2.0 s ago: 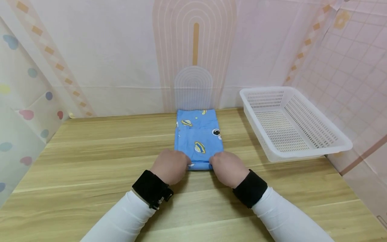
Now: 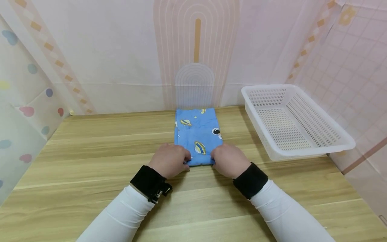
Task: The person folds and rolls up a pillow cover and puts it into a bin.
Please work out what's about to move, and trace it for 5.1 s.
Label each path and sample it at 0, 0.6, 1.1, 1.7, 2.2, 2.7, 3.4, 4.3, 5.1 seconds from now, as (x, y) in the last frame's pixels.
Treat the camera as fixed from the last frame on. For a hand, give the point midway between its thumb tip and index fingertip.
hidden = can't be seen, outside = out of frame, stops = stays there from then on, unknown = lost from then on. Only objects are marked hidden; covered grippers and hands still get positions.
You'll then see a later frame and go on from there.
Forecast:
left hand: (181, 167) (179, 165) (179, 162) (178, 160) (178, 160) (178, 159) (180, 159) (179, 162) (177, 161)
right hand: (206, 165) (207, 160) (206, 161) (206, 161) (203, 158) stops

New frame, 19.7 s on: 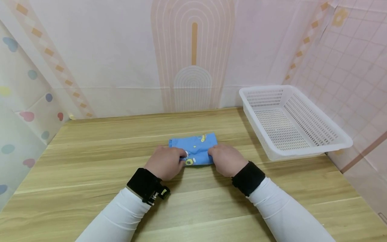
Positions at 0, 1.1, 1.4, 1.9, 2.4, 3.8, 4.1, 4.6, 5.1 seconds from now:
blue patterned pillow cover: (195, 149) (195, 150) (196, 151) (196, 150) (196, 150) (196, 156) stops

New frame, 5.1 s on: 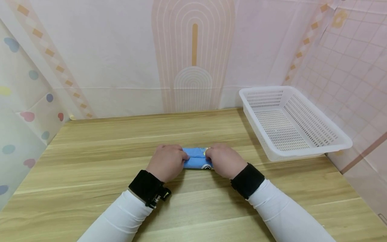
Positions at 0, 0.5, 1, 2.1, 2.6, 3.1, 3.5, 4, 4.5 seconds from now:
right hand: (201, 160) (202, 165) (203, 169) (201, 166) (202, 163) (203, 162) (202, 161) (202, 163) (200, 158)

